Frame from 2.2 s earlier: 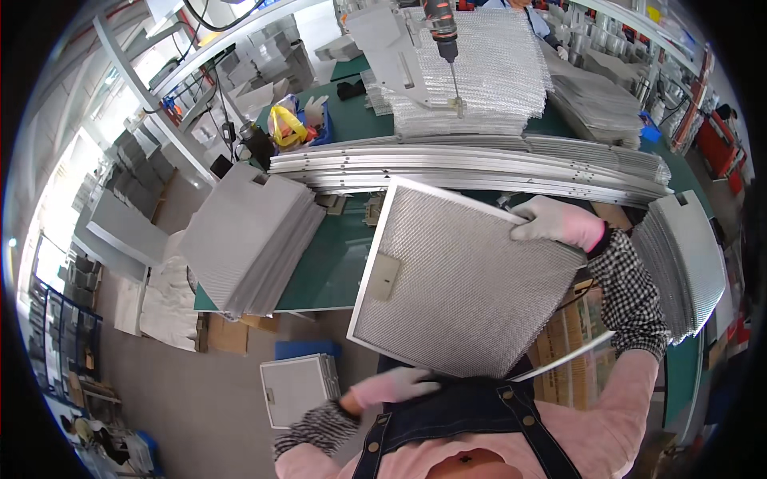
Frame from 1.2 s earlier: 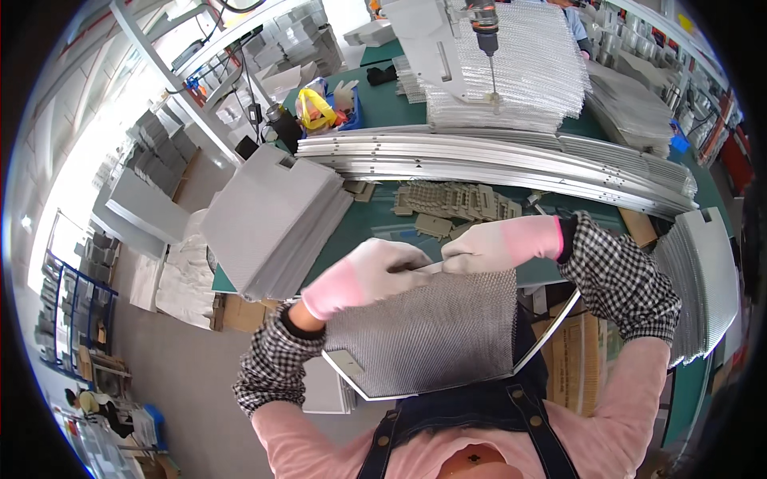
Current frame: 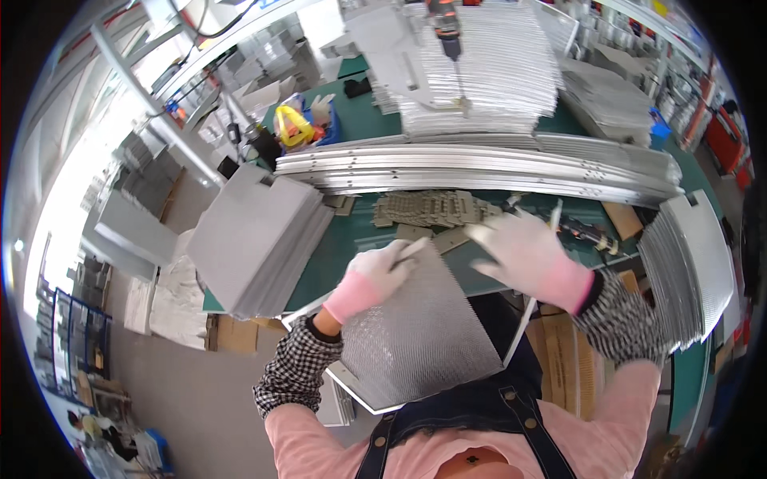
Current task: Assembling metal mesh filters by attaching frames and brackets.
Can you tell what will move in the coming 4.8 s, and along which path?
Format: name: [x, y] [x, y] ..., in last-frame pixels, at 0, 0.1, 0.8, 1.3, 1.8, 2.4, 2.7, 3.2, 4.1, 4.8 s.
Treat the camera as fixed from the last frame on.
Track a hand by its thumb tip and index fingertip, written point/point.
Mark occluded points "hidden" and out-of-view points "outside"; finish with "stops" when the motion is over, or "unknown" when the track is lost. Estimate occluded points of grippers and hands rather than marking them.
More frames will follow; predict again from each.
framed metal mesh filter: [410, 333] [388, 334] [453, 299] [457, 298] [465, 300] [479, 311] [470, 315] [469, 319] [458, 315] [457, 312]
left hand: [410, 264]/[405, 251] [367, 269]/[365, 265] [359, 298]/[346, 286] [459, 217]/[445, 209] [430, 262]/[419, 251] [426, 274]/[421, 262] [408, 284]/[409, 260] [438, 281]/[390, 233] [386, 278]/[376, 266] [367, 284]/[369, 287]
right hand: [480, 271]/[484, 250] [500, 307]/[508, 297] [493, 212]/[492, 205] [476, 219]/[481, 221] [520, 243]/[525, 232] [509, 256]/[502, 238] [451, 273]/[451, 263] [461, 283]/[439, 268] [420, 273]/[402, 249] [403, 283]/[403, 269]

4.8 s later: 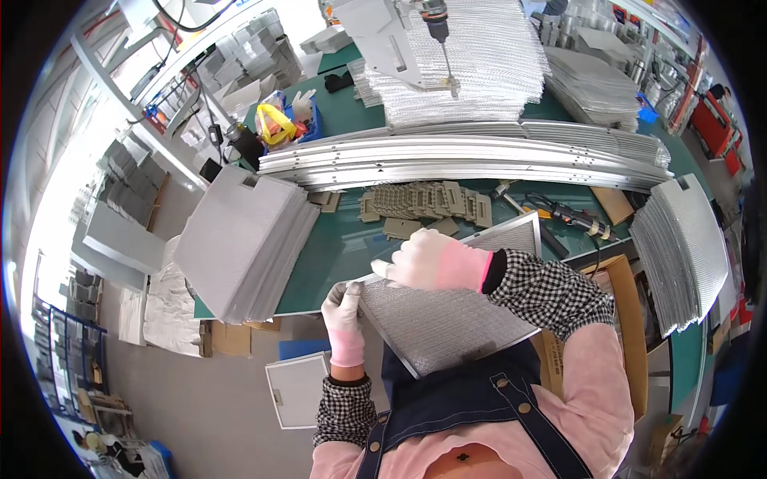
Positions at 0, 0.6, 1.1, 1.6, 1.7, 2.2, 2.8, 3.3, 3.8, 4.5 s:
framed metal mesh filter: [449, 305] [447, 304] [352, 225] [325, 218] [321, 219] [317, 221] [319, 229] [332, 225] [338, 219] [344, 210]
black-handled hammer: [533, 222] [533, 222] [522, 211] [471, 186] [453, 172] [417, 77] [536, 224] [533, 255] stops
orange electric screwdriver with grey screw feeder: [433, 12] [433, 12] [433, 12] [433, 12] [433, 12] [433, 12] [433, 12] outside outside outside
left hand: [356, 282]/[359, 285] [342, 248]/[359, 247] [425, 167]/[412, 161] [427, 160]/[390, 143] [426, 161]/[393, 145] [428, 156]/[398, 148] [437, 194]/[408, 188] [459, 181]/[431, 177] [464, 172]/[453, 152] [459, 183]/[455, 170]
right hand: [393, 279]/[392, 265] [427, 256]/[403, 223] [508, 197]/[509, 200] [470, 154]/[457, 156] [448, 159]/[438, 139] [446, 90]/[429, 70] [528, 213]/[523, 202] outside unknown

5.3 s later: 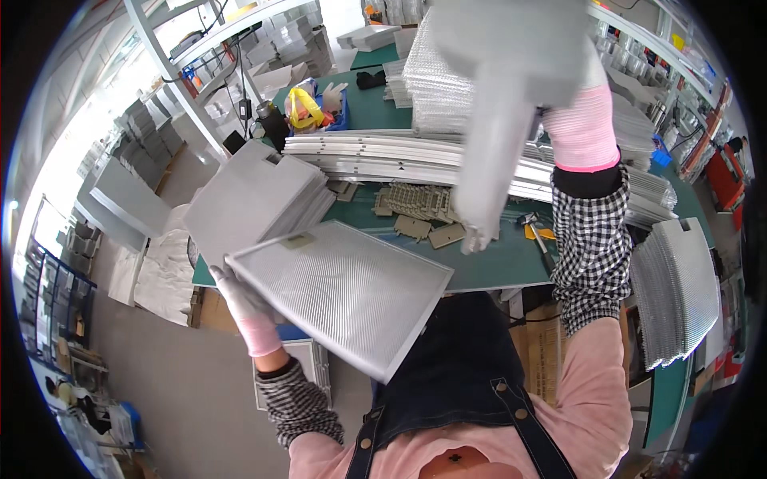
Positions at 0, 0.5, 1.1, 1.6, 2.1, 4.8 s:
framed metal mesh filter: [342, 291] [431, 301] [445, 303] [445, 306] [445, 313] [295, 360]
orange electric screwdriver with grey screw feeder: [539, 60] [485, 102] [473, 109] [458, 117] [450, 137] [480, 22]
left hand: [215, 264]/[228, 251] [308, 275]/[313, 257] [435, 270]/[426, 262] [430, 276]/[427, 264] [436, 284]/[440, 264] [265, 373]/[256, 378]
right hand: [539, 18]/[500, 5] [469, 21]/[444, 18] [447, 56]/[444, 72] [442, 71]/[424, 76] [419, 129]/[416, 124] [659, 31]/[655, 23]

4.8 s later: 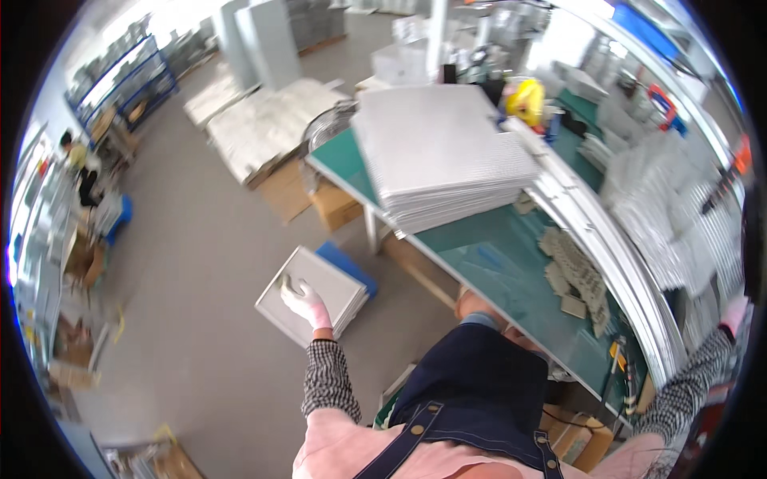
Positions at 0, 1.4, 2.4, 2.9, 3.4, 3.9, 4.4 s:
framed metal mesh filter: [309, 299] [470, 323] stops
notched metal mesh sheet: [434, 138] [418, 24] [502, 354] [501, 357] [501, 354] [486, 332] [500, 322]
corrugated metal mesh sheet: hidden [719, 330] [525, 357] [526, 360] [530, 358] [532, 352] [553, 348]
left hand: [285, 292]/[270, 288] outside [493, 255]/[511, 265] [515, 277]/[517, 272] [510, 273]/[508, 265] [510, 252]/[511, 253] [521, 239]/[525, 238]
right hand: [734, 281]/[736, 274] [687, 363]/[694, 358] [554, 389]/[552, 377] [549, 397]/[547, 386] [546, 395]/[545, 386] [639, 431]/[647, 428] [650, 447]/[651, 448]

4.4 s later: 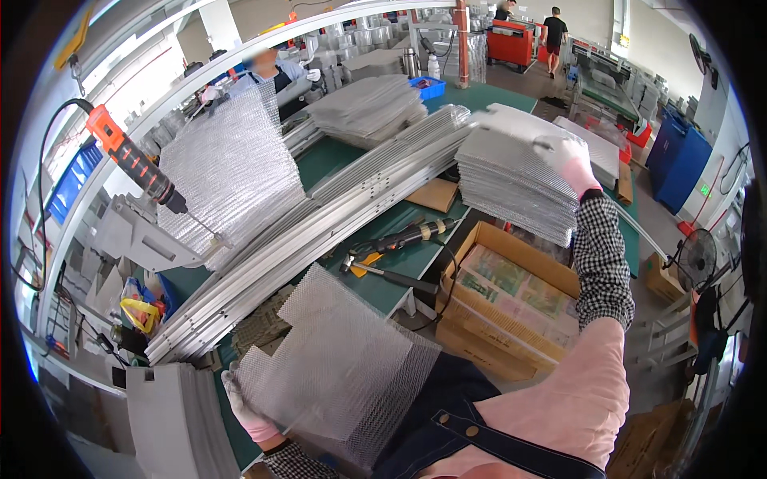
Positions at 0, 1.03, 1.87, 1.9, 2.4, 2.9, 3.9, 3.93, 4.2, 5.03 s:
notched metal mesh sheet: [330, 357] [335, 362] [339, 363] [336, 375] [345, 382] [341, 379] [289, 354] [291, 354] [350, 384] [345, 387]
corrugated metal mesh sheet: [339, 366] [343, 370] [347, 368] [344, 378] [347, 384] [343, 380] [289, 354] [291, 354] [350, 384] [345, 387]
notched metal mesh sheet: [527, 132] [522, 148] [416, 227] [371, 261] [346, 382] [342, 379] [290, 353] [292, 353] [351, 384] [345, 387]
left hand: [229, 383]/[230, 367] [235, 387]/[236, 370] [253, 375]/[248, 361] [253, 375]/[249, 361] [250, 385]/[252, 367] [241, 396]/[252, 385] [218, 430]/[216, 417] [218, 427]/[216, 417] [264, 435]/[262, 429] [271, 406]/[270, 396]
right hand: [535, 154]/[536, 148] [521, 187]/[517, 158] [505, 184]/[502, 168] [475, 213]/[470, 197] [384, 313]/[370, 308] [386, 311]/[374, 307] [359, 323]/[349, 312] [363, 323]/[353, 312] [417, 355]/[403, 344] [343, 270]/[342, 258]

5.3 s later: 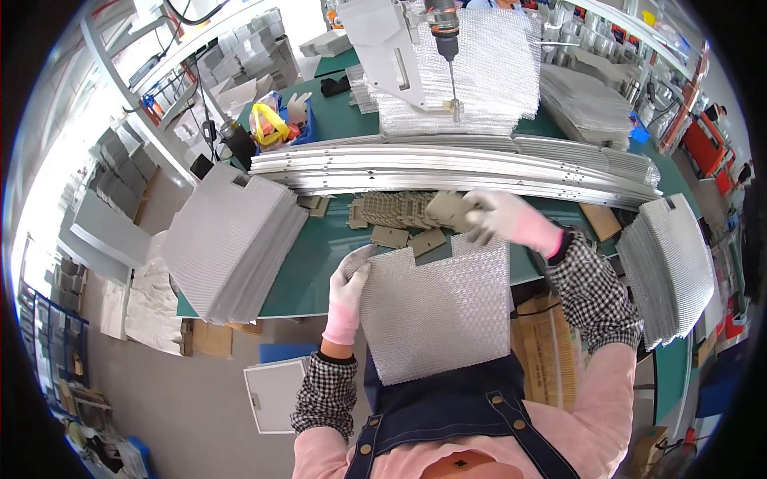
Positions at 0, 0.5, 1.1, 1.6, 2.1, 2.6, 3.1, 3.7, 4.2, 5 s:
notched metal mesh sheet: [436, 311] [437, 328] [442, 325] [441, 321] [440, 322] [446, 323] [438, 313] [435, 304] [439, 311] [429, 324]
corrugated metal mesh sheet: [436, 311] [437, 328] [442, 325] [441, 321] [440, 322] [446, 323] [438, 313] [435, 304] [439, 311] [429, 324]
notched metal mesh sheet: [436, 311] [437, 328] [442, 325] [441, 321] [440, 322] [446, 323] [438, 313] [435, 304] [439, 311] [429, 324]
small olive-grey bracket: [451, 211] [438, 254] [439, 257] [432, 261] [433, 266] [445, 265] [428, 257] [427, 246] [444, 260] hidden
long aluminium frame strip: hidden hidden hidden hidden hidden hidden hidden [456, 154] [394, 227] [373, 275]
left hand: [368, 265]/[371, 250] [360, 298]/[353, 268] [420, 282]/[405, 266] [405, 270]/[401, 250] [414, 268]/[417, 248] [429, 283]/[429, 253] [399, 260]/[392, 247] [337, 246]/[360, 239] [356, 268]/[366, 260] [367, 288]/[365, 279]
right hand: [472, 214]/[467, 210] [457, 248]/[459, 251] [458, 253]/[457, 258] [451, 253]/[442, 236] [462, 268]/[462, 258] [466, 264]/[472, 256] [437, 249]/[420, 240] [536, 165]/[535, 156] [462, 211]/[460, 206] [387, 281]/[387, 271]

